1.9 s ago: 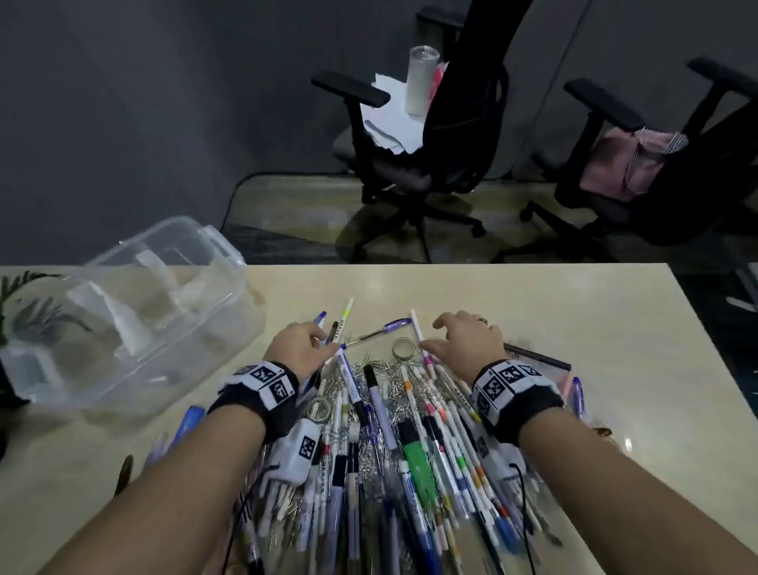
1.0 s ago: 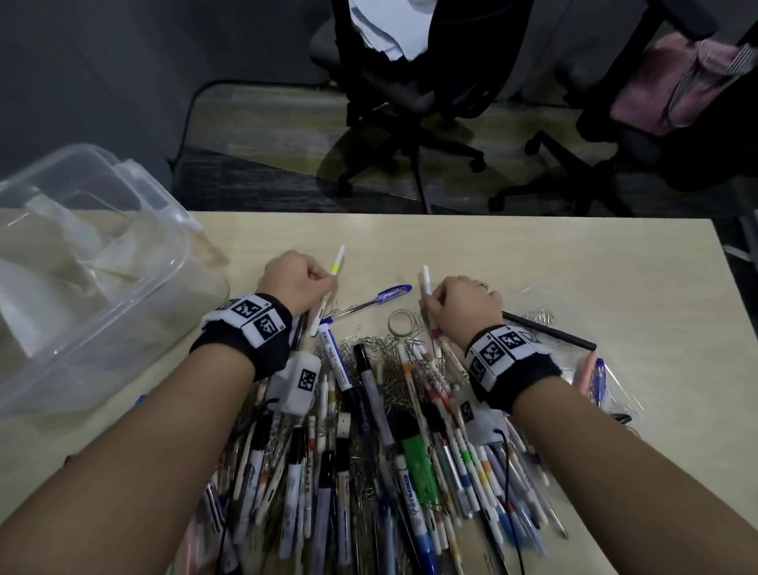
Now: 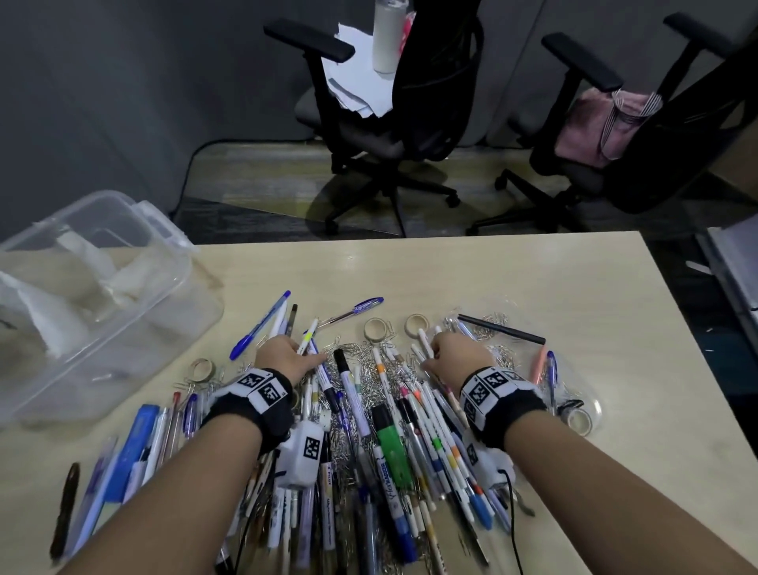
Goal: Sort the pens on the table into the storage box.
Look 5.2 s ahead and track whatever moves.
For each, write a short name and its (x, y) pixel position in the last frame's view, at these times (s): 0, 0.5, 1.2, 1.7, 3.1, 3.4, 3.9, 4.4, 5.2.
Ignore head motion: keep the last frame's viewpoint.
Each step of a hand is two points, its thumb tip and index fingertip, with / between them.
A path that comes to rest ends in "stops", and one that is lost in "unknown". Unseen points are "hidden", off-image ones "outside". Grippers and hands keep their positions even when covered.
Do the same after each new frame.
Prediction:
thin white marker with yellow band: (302, 347) (304, 335) (304, 304) (129, 301) (15, 330) (69, 359) stops
white marker with blue label and black cap: (324, 379) (321, 362) (310, 329) (149, 317) (26, 339) (65, 356) (65, 356) hidden hidden
thin white marker: (430, 352) (422, 353) (430, 320) (320, 298) hidden hidden hidden hidden hidden
white and pale blue pens: (276, 325) (276, 325) (276, 325) (276, 325) (276, 325) (276, 325) (276, 325) (276, 325) (279, 346)
lavender marker with black cap: (351, 390) (351, 390) (351, 390) (351, 390) (351, 390) (351, 390) (351, 390) (351, 390) (347, 357)
left hand: (327, 352)/(300, 361) (326, 342)/(313, 353) (309, 308)/(317, 319) (110, 319)/(131, 318) outside outside (174, 318)/(172, 325) (280, 349)/(267, 346) (287, 352)/(255, 349)
right hand: (425, 360)/(437, 359) (418, 360)/(428, 359) (416, 323)/(424, 324) (320, 315)/(320, 314) (22, 302)/(20, 311) (151, 283)/(145, 291) (285, 337)/(303, 334) (334, 380)/(361, 372) (330, 346)/(352, 348)

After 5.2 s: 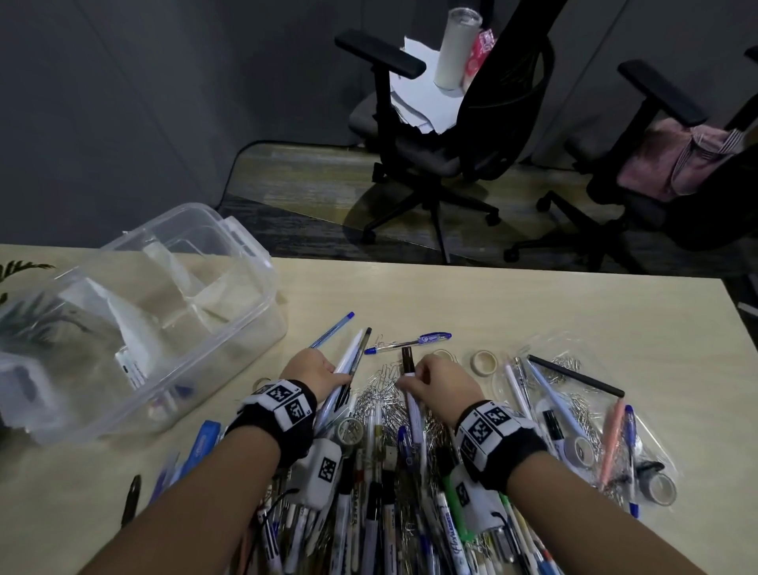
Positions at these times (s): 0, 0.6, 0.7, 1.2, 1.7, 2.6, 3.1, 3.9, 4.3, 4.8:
white and pale blue pens: (342, 372) (329, 347) (317, 342) (102, 345) outside (138, 307) (170, 348) hidden hidden hidden
lavender marker with black cap: (412, 391) (422, 354) (415, 348) (265, 305) (72, 316) hidden hidden hidden hidden hidden
blue ballpoint pen: (326, 336) (326, 336) (326, 336) (326, 336) (326, 336) (326, 336) (326, 336) (331, 340) (338, 339) (353, 348)
slim black pen: (353, 368) (353, 368) (353, 368) (353, 368) (353, 368) (353, 368) (353, 368) (353, 368) (353, 368) (363, 354)
clear pen with blue cap: (409, 343) (409, 343) (409, 343) (409, 343) (409, 343) (409, 343) (409, 343) (402, 350) (401, 344) (455, 334)
left hand: (350, 380)/(323, 377) (333, 341)/(333, 362) (321, 335)/(323, 344) (121, 337)/(123, 333) outside (154, 302)/(153, 309) (173, 282)/(162, 266) (347, 348)/(331, 332) (336, 345)/(334, 344) (374, 364)/(355, 363)
right hand: (396, 379)/(417, 382) (417, 363)/(423, 354) (412, 366)/(414, 348) (257, 336)/(267, 306) (43, 354)/(72, 319) (278, 315)/(283, 310) (356, 342)/(371, 326) (400, 357)/(403, 339) (400, 344)/(410, 340) (442, 344)/(451, 343)

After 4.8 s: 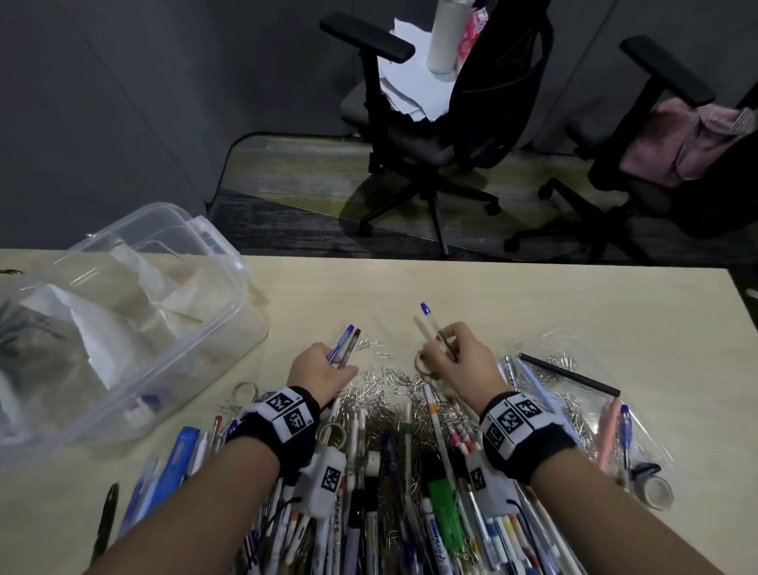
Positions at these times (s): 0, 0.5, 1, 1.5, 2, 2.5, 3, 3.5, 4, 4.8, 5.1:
blue ballpoint pen: (338, 347) (330, 338) (308, 358) (175, 361) (5, 380) (84, 316) (167, 325) stops
slim black pen: (346, 354) (336, 352) (314, 362) (168, 381) outside (37, 335) (121, 350) hidden hidden hidden hidden
clear pen with blue cap: (439, 333) (439, 389) (428, 381) (284, 337) (3, 330) (99, 277) (126, 345) hidden hidden hidden hidden
thin white marker with orange band: (436, 423) (433, 421) (430, 405) (294, 347) (6, 357) hidden hidden hidden hidden hidden hidden
grey pen and white pen with blue band: hidden hidden hidden hidden hidden hidden hidden hidden (296, 442) (283, 420) (272, 430)
left hand: (357, 366)/(337, 365) (342, 345)/(335, 353) (317, 367)/(318, 357) (157, 392)/(156, 373) outside (28, 324)/(15, 316) (51, 301)/(45, 313) (199, 422)/(203, 416) (290, 462)/(273, 448) (288, 430)/(281, 420) (271, 446)/(276, 437)
right hand: (426, 344)/(436, 342) (425, 424)/(446, 424) (420, 404)/(434, 413) (293, 365)/(292, 347) (2, 370)/(14, 348) (114, 307)/(117, 294) (126, 295)/(129, 293) (310, 414)/(329, 399) (335, 478)/(358, 478) (338, 432)/(369, 409) (329, 460)/(366, 469)

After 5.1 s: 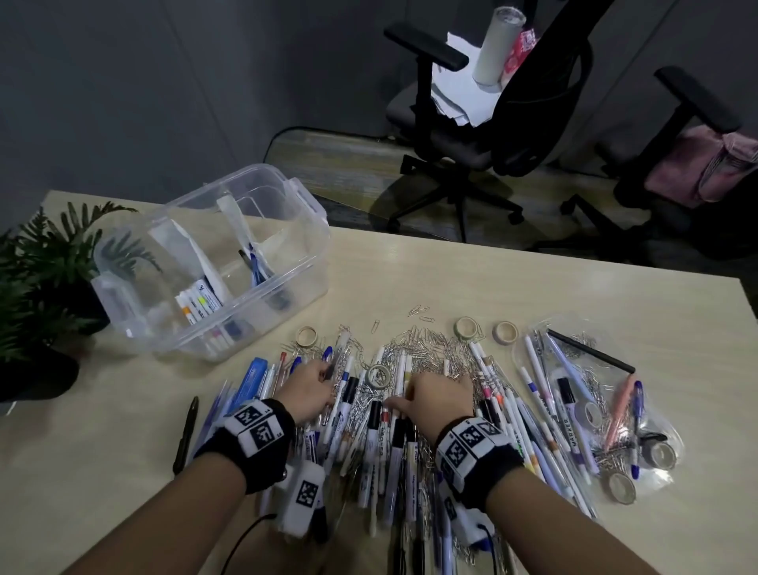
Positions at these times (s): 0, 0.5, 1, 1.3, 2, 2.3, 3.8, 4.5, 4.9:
grey pen and white pen with blue band: (334, 365) (343, 363) (338, 358) (336, 343) (320, 344) (263, 333) (189, 241) hidden hidden
pair of white pens: (402, 377) (402, 377) (398, 362) (416, 347) (398, 310) (358, 294) (243, 235) hidden hidden
left hand: (333, 378)/(335, 373) (359, 385)/(340, 379) (350, 360)/(338, 375) (345, 340)/(350, 349) (333, 345)/(341, 343) (274, 329)/(284, 329) (198, 237)/(201, 250) (266, 310)/(267, 314) (325, 422)/(316, 410)
right hand: (383, 394)/(412, 407) (386, 391)/(415, 390) (390, 381)/(404, 397) (412, 360)/(413, 366) (382, 343)/(393, 334) (346, 328)/(337, 315) (230, 242)/(235, 230) (359, 332)/(366, 333) (359, 438)/(386, 438)

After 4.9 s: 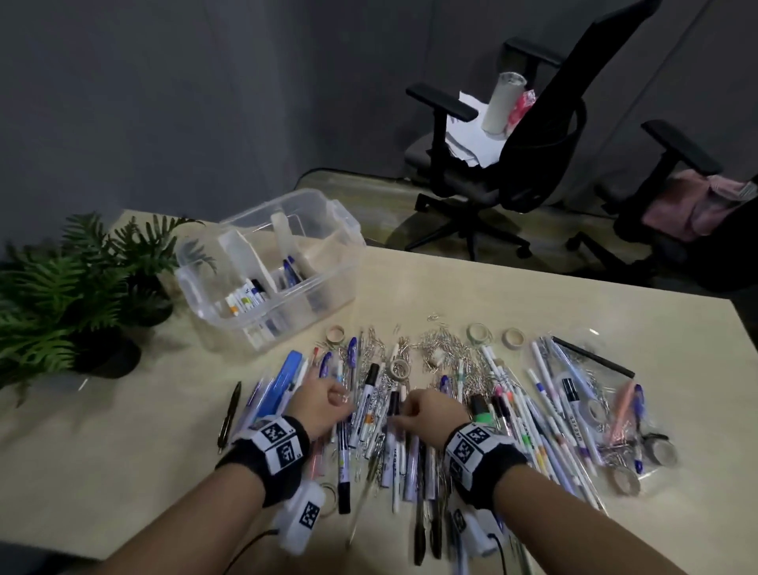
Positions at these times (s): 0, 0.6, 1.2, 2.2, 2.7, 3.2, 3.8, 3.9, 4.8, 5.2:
white marker with black cap: (365, 397) (373, 384) (361, 375) (359, 355) (359, 355) (310, 287) (221, 265) (222, 267) (233, 306) (233, 306)
pale marker with black cap: (391, 429) (399, 406) (429, 387) (419, 372) (428, 357) (383, 292) (263, 256) (258, 258) (261, 290) (261, 290)
left hand: (355, 402)/(347, 393) (380, 393)/(366, 390) (383, 384)/(358, 376) (373, 360)/(367, 370) (375, 362)/(372, 365) (316, 300)/(319, 291) (225, 263)/(224, 258) (225, 262)/(229, 260) (290, 368)/(290, 367) (357, 409)/(352, 402)
right hand: (384, 418)/(407, 421) (390, 390)/(409, 391) (408, 401)/(425, 392) (407, 376)/(412, 381) (414, 361)/(412, 363) (370, 313)/(370, 303) (258, 267)/(251, 257) (247, 267)/(247, 258) (378, 381)/(390, 383) (387, 425)/(413, 432)

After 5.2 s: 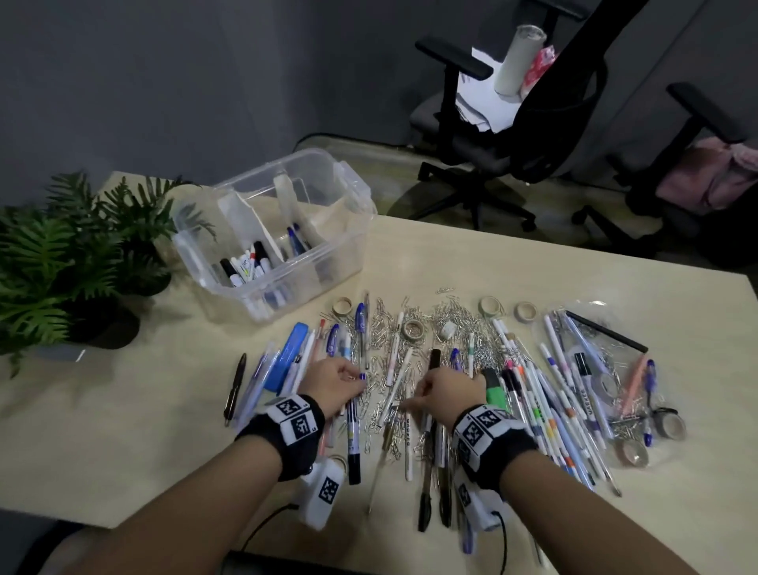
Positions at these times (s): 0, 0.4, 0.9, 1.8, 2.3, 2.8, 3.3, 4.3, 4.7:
pair of thin white markers: (396, 368) (396, 368) (392, 355) (386, 358) (392, 350) (394, 350) (394, 351) (368, 352) (362, 320)
lavender markers with black caps: (432, 379) (432, 379) (432, 379) (430, 373) (428, 374) (422, 371) (446, 358) (424, 387) (425, 359)
left hand: (367, 382)/(361, 376) (408, 359)/(392, 353) (406, 350)/(391, 350) (395, 373)/(387, 372) (405, 370)/(392, 364) (396, 353)/(386, 357) (406, 352)/(401, 362) (386, 361)/(381, 366) (374, 332)/(376, 336)
right hand: (398, 399)/(423, 405) (409, 378)/(427, 385) (411, 368)/(430, 374) (420, 371)/(432, 383) (429, 369)/(445, 366) (419, 356)/(437, 368) (453, 353)/(467, 361) (422, 400)/(440, 409) (427, 366)/(437, 379)

